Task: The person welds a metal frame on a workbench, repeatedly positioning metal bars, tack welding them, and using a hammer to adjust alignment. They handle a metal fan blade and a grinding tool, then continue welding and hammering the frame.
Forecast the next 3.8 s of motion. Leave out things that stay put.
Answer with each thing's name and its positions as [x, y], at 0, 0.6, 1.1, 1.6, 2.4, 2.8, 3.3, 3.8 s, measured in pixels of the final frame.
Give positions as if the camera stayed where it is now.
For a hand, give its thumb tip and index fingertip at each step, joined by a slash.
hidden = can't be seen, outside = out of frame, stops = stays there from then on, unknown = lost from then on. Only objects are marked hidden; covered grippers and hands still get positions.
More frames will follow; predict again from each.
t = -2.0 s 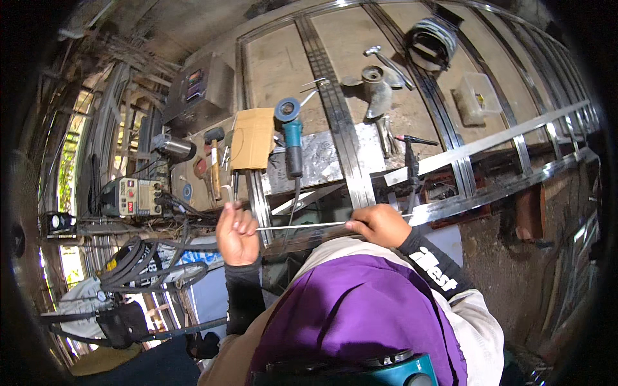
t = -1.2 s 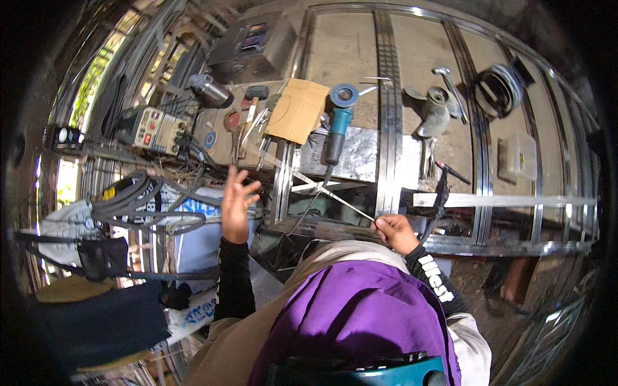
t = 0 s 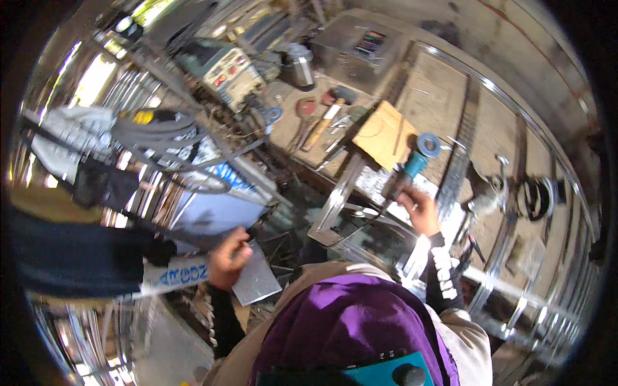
silver combination wrench: [445, 147] [445, 147] [445, 147] [445, 147] [445, 147] [445, 147] [433, 140] [432, 144]
left hand: [248, 251]/[245, 236] [85, 250]/[93, 272] [121, 289]/[141, 306] [142, 312]/[155, 312] [403, 142]/[405, 154] [447, 146]/[444, 157] [445, 129]/[435, 136] [446, 139]/[445, 135]
right hand: [404, 200]/[405, 190] outside [412, 367]/[403, 349] [442, 355]/[445, 333] [472, 306]/[481, 325] [459, 309]/[458, 324] [453, 316]/[451, 330] [452, 319]/[449, 334]

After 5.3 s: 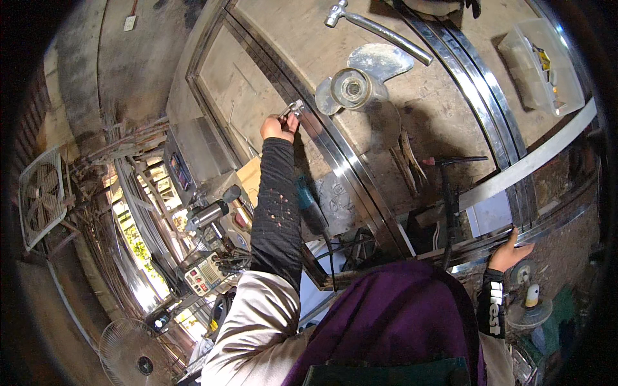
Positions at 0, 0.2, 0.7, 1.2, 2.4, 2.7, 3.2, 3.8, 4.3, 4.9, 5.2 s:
silver combination wrench: [291, 121] [291, 120] [292, 119] [284, 141] [284, 141] [284, 141] [291, 132] [311, 126] [313, 118] [312, 114] [308, 120]
short bent metal rod: [291, 109] [290, 108] [292, 107] [282, 117] [282, 117] [282, 117] [295, 106] [299, 101] stops
left hand: [274, 115]/[280, 116] [276, 118]/[282, 119] [276, 115]/[282, 115] [350, 179]/[346, 175] [276, 223]/[274, 212] [253, 163]/[253, 155] [286, 102]/[288, 102] [297, 98]/[300, 107] stops
right hand: [516, 227]/[532, 238] [518, 226]/[532, 236] [517, 221]/[533, 233] [519, 211]/[535, 218] [398, 225]/[403, 220] [344, 176]/[341, 166] [299, 139]/[296, 135] [329, 119]/[333, 121] [328, 111]/[332, 112] [328, 109]/[333, 112] [325, 115]/[328, 125]

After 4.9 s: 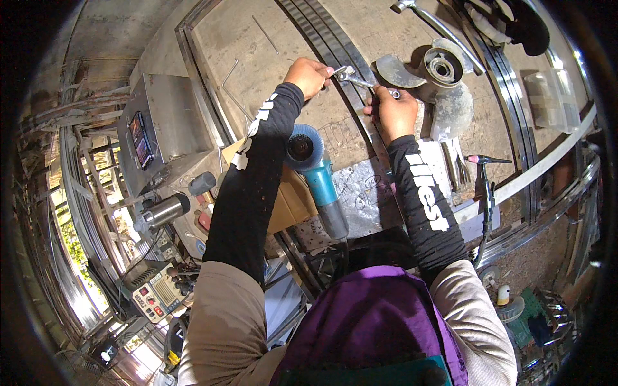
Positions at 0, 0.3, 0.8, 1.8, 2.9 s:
silver combination wrench: [369, 85] [367, 89] [363, 93] [339, 101] [366, 123]
right hand: [377, 87]/[378, 93] [375, 92]/[373, 105] [371, 96]/[368, 115] [333, 116]/[341, 131] [364, 144]/[369, 164]

